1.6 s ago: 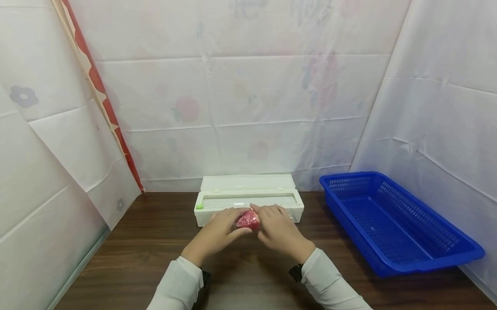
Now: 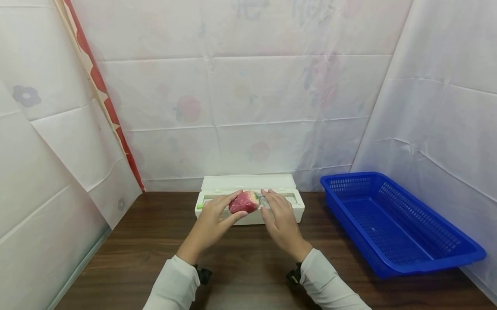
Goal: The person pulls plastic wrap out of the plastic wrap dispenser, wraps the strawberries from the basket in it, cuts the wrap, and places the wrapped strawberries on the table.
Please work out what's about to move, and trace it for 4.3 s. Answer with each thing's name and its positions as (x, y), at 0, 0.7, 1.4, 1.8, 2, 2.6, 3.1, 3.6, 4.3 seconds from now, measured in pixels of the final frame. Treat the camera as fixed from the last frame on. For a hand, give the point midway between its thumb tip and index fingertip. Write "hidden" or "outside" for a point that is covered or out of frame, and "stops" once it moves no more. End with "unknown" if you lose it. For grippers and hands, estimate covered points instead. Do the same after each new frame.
red strawberry in plastic wrap: (245, 202) (252, 204) (248, 202) (250, 206) stops
left hand: (237, 204) (245, 205) (242, 204) (243, 207) (245, 208) (245, 206) (247, 209) (246, 209) (241, 207)
right hand: (256, 201) (244, 211) (258, 206) (261, 202) (259, 203) (250, 203) (243, 209) (239, 216) (251, 200)

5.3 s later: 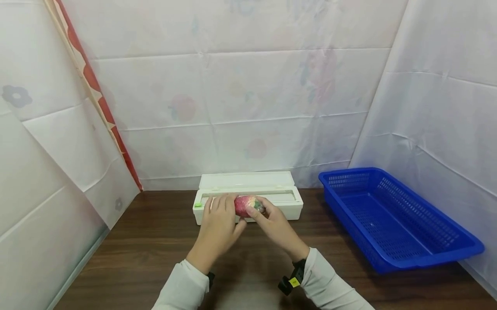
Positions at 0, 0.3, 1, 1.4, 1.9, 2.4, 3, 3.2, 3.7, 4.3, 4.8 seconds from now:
left hand: (232, 206) (230, 204) (228, 200) (232, 204) (235, 203) (242, 205) (246, 212) stops
right hand: (241, 202) (243, 200) (253, 194) (247, 198) (248, 197) (248, 200) (244, 202) (244, 203) (244, 202) (245, 206) (248, 208)

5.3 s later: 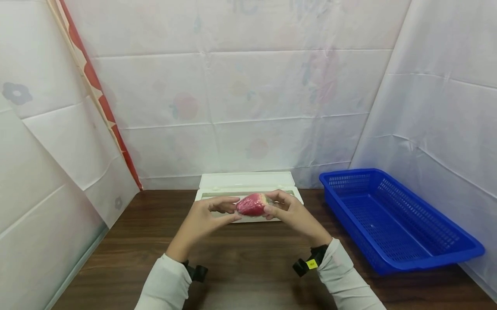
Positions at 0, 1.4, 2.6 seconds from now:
red strawberry in plastic wrap: (252, 205) (252, 210) (253, 244)
left hand: (233, 211) (237, 213) (239, 247)
right hand: (256, 205) (251, 211) (252, 248)

